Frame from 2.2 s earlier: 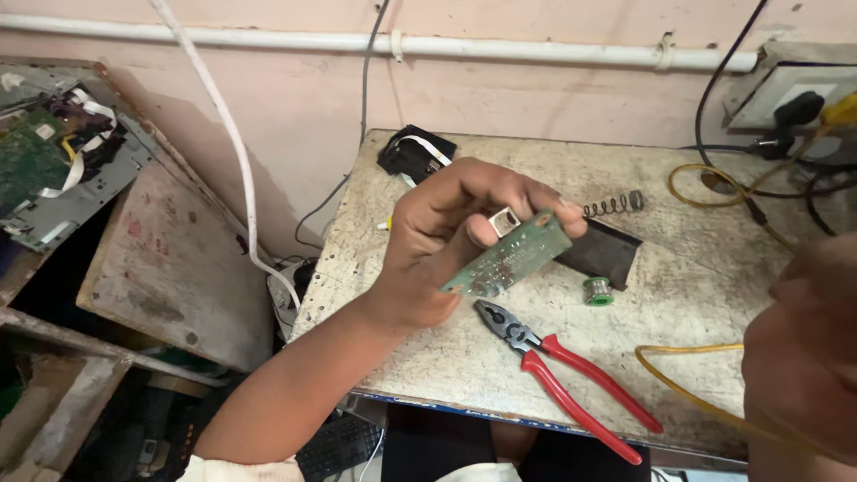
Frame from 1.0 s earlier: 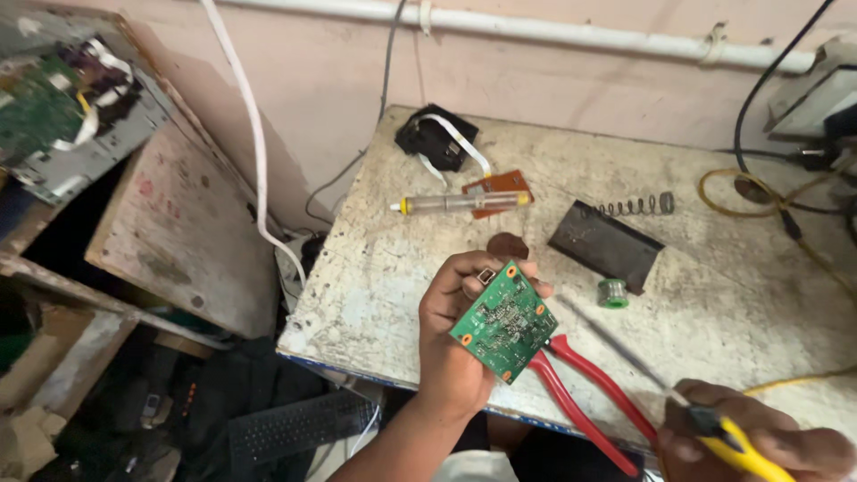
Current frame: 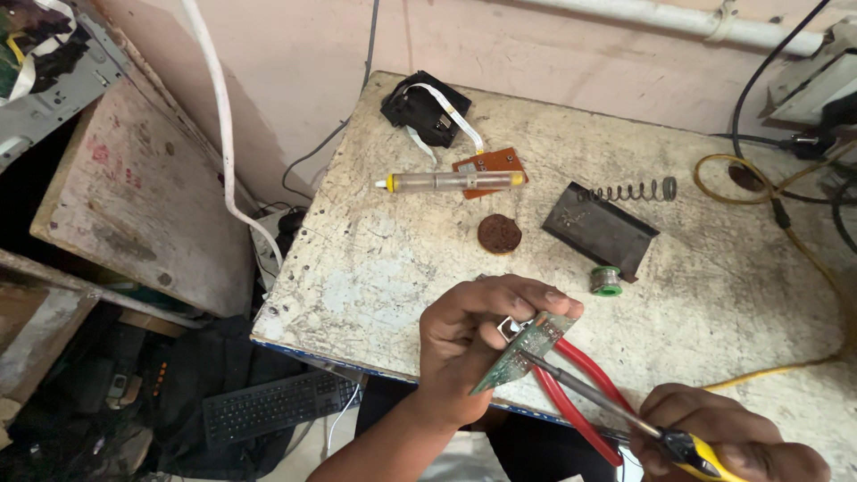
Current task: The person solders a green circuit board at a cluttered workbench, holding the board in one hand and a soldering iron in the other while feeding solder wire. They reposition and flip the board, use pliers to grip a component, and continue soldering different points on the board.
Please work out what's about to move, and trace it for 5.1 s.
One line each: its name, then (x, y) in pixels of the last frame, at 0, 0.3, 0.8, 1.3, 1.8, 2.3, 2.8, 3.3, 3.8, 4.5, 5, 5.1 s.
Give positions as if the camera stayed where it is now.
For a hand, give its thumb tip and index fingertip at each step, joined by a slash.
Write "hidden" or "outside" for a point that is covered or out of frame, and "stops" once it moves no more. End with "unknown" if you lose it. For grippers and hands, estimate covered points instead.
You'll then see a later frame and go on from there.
green circuit board: (524, 352) (517, 356) (518, 365) (522, 364) (529, 364) (532, 362) (530, 363) (533, 367) (535, 362) stops
yellow-handled soldering iron: (676, 443) (676, 442) (677, 447) (680, 444) (675, 445) (675, 443) (674, 446) (685, 447) (687, 451) (686, 449) (678, 464) (677, 466)
left hand: (494, 335)/(521, 315) (489, 339)/(524, 322) (495, 349)/(529, 330) (504, 345)/(537, 330) (503, 346)/(533, 330) (505, 341)/(535, 324) (506, 340)/(534, 325) (513, 343)/(540, 331) (509, 330)/(538, 323) (514, 340)/(542, 324) stops
right hand: (677, 460)/(739, 453) (688, 475)/(733, 445) (722, 474)/(724, 439) (724, 459)/(736, 436) (735, 468)/(736, 448) (731, 469)/(736, 443) (729, 467)/(736, 449) (751, 470)/(744, 449) (752, 479)/(749, 457) (750, 473)/(748, 451) outside/(740, 475) outside/(739, 466)

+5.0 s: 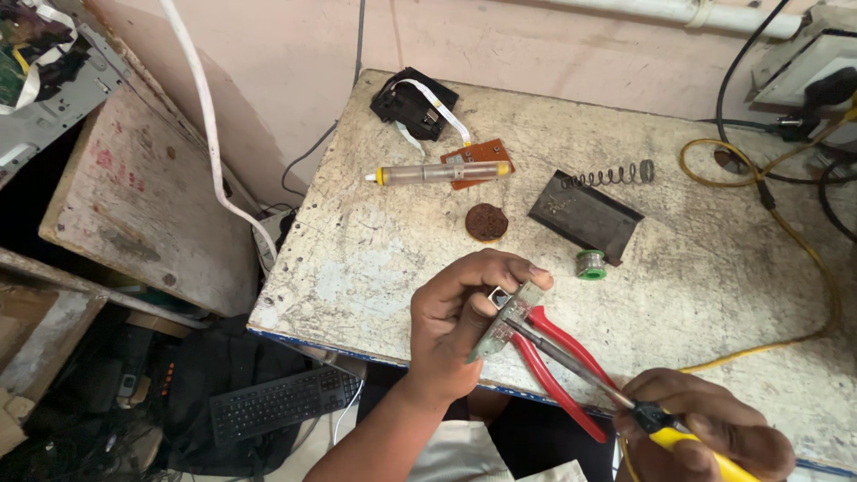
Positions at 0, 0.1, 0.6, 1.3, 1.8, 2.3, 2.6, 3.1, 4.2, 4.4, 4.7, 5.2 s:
yellow-handled soldering iron: (648, 416) (648, 418) (646, 422) (657, 415) (657, 419) (658, 421) (658, 411) (650, 411) (641, 413) (631, 420) (625, 423) (644, 407)
left hand: (485, 302)/(511, 287) (488, 302)/(510, 288) (495, 300)/(513, 289) (498, 311)/(517, 294) (498, 326)/(521, 295) (498, 320)/(517, 301) (509, 307)/(522, 291) (494, 286)/(518, 282) (480, 298)/(507, 289) (479, 294)/(506, 286) (475, 292)/(502, 281) (477, 301)/(505, 292)
right hand: (692, 450)/(706, 422) (691, 446)/(704, 413) (642, 426)/(659, 420) (622, 413)/(707, 419) (618, 412)/(706, 416) (641, 424)/(720, 417) (640, 411)/(713, 409) (686, 428)/(678, 401) (674, 437)/(653, 420) (672, 429)/(651, 421) (666, 438)/(661, 421) (663, 418)/(679, 403)

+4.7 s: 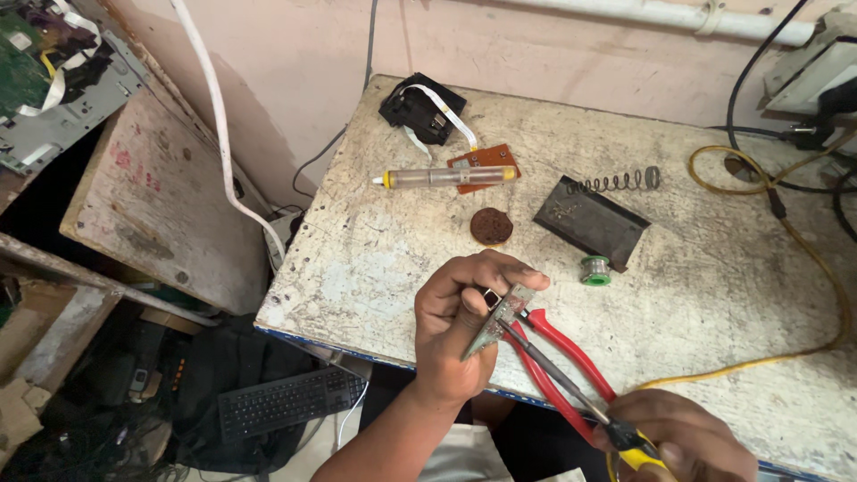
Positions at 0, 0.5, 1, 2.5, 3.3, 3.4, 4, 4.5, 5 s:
yellow-handled soldering iron: (621, 434) (641, 418) (638, 420) (617, 436) (616, 436) (619, 436) (622, 435) (621, 432) (630, 426)
left hand: (472, 298)/(500, 288) (474, 307)/(502, 299) (469, 296)/(495, 287) (474, 297)/(493, 283) (476, 297)/(495, 282) (482, 298)/(501, 284) (462, 288)/(486, 275) (468, 292)/(490, 281) (483, 305)/(502, 283)
right hand: (662, 450)/(658, 433) (659, 430)/(677, 416) (660, 425)/(644, 425) (664, 458)/(627, 444) (660, 452)/(621, 441) (663, 450)/(624, 440) (668, 452)/(629, 439) (662, 447)/(626, 437) (671, 440)/(656, 424)

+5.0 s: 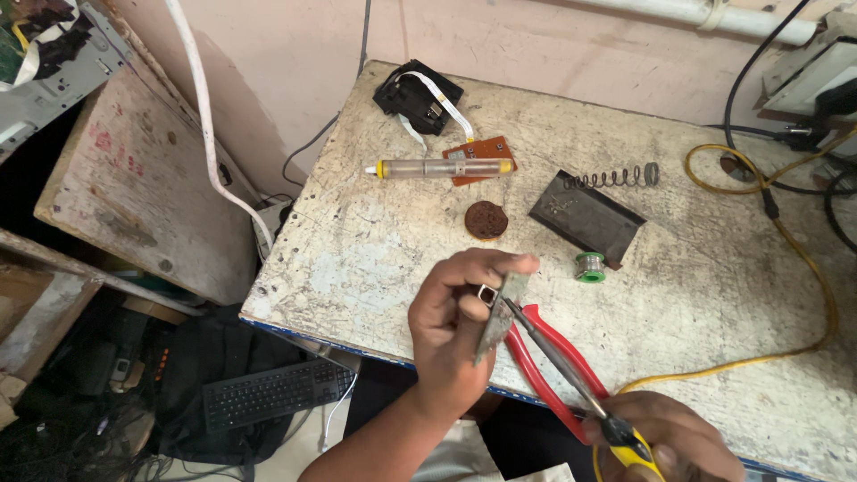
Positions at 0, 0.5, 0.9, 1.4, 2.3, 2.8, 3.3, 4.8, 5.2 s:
green circuit board: (499, 316) (499, 310) (500, 311) (501, 312) (494, 336) (488, 329) (483, 334) (485, 344) (479, 343)
yellow-handled soldering iron: (617, 430) (621, 431) (620, 432) (623, 427) (648, 421) (619, 431) (624, 428) (630, 447) (610, 449)
left hand: (471, 308)/(491, 284) (465, 298)/(488, 277) (469, 299)/(490, 277) (472, 301)/(494, 280) (476, 321)/(505, 306) (465, 305)/(495, 295) (463, 304)/(495, 298) (470, 328)/(507, 315) (453, 322)/(493, 311)
right hand: (658, 446)/(643, 429) (661, 441)/(629, 424) (668, 439)/(621, 433) (661, 443)/(670, 420) (694, 434)/(699, 429) (659, 456)/(662, 420) (672, 456)/(669, 427) (648, 450)/(643, 440) (649, 459)/(616, 457)

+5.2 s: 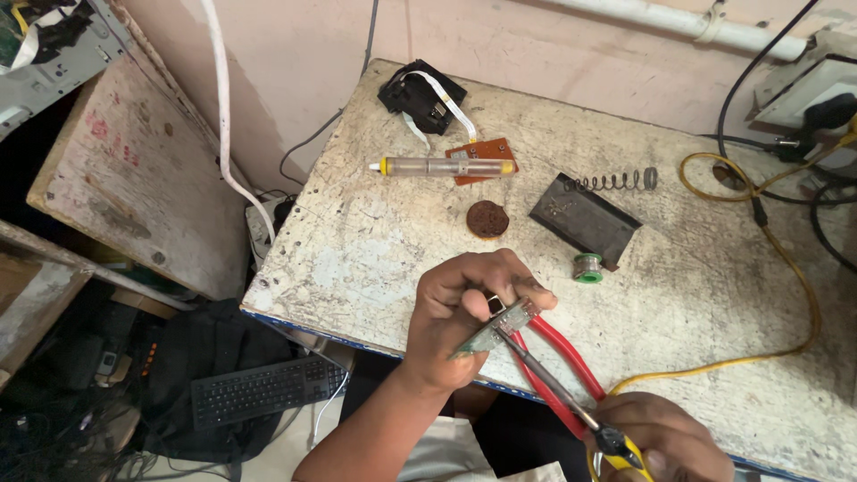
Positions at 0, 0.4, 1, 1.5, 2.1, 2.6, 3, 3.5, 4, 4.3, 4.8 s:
green circuit board: (497, 329) (492, 333) (493, 336) (492, 334) (535, 337) (565, 347) (558, 330) (575, 346) (578, 345) (583, 348) (589, 353)
yellow-handled soldering iron: (611, 440) (602, 445) (631, 443) (662, 442) (677, 358) (662, 345) (637, 313) (658, 317) (662, 315) (665, 320) (667, 323)
left hand: (474, 308)/(510, 300) (472, 308)/(508, 303) (481, 321)/(508, 310) (478, 307)/(514, 302) (561, 341)/(552, 313) (598, 333)/(577, 315) (578, 308)/(570, 291) (578, 309)/(583, 292) (585, 312)/(586, 282) (608, 337)/(601, 288) (605, 319)/(605, 292)
right hand: (650, 449)/(616, 448) (639, 456)/(611, 439) (674, 443)/(630, 442) (680, 452)/(659, 432) (644, 422)/(669, 393) (560, 421)/(646, 394) (571, 379)/(633, 367) (638, 388)/(664, 370) (642, 379)/(671, 369) (642, 377)/(673, 371) (639, 370)/(674, 376)

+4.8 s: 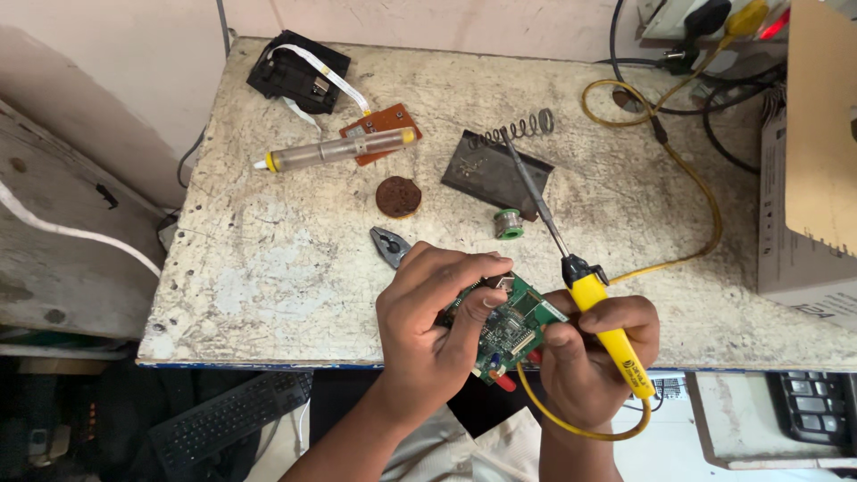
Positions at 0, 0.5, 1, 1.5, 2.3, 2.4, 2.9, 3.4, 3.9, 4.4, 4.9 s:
green circuit board: (503, 325) (497, 323) (506, 323) (514, 329) (513, 326) (520, 320) (533, 316) (536, 317) (542, 322) (540, 323) (543, 330)
yellow-handled soldering iron: (577, 272) (574, 271) (581, 288) (592, 320) (592, 320) (604, 298) (617, 269) (622, 305) (616, 331) stops
left hand: (508, 289)/(503, 260) (499, 309)/(494, 281) (496, 319)/(488, 291) (513, 322)/(503, 282) (514, 341)/(503, 276) (530, 358)/(508, 271) (558, 360)/(522, 270) (549, 361)/(554, 305) (547, 359)/(549, 317) (548, 353)/(540, 321) (547, 352)/(544, 321)
right hand: (557, 328)/(593, 323) (556, 319)/(590, 321) (545, 339)/(598, 338) (535, 356)/(601, 365) (541, 349)/(595, 367) (558, 352)/(614, 351) (589, 335)/(625, 321) (566, 358)/(628, 357) (547, 356)/(614, 376) (550, 361)/(615, 371) (553, 361)/(619, 375)

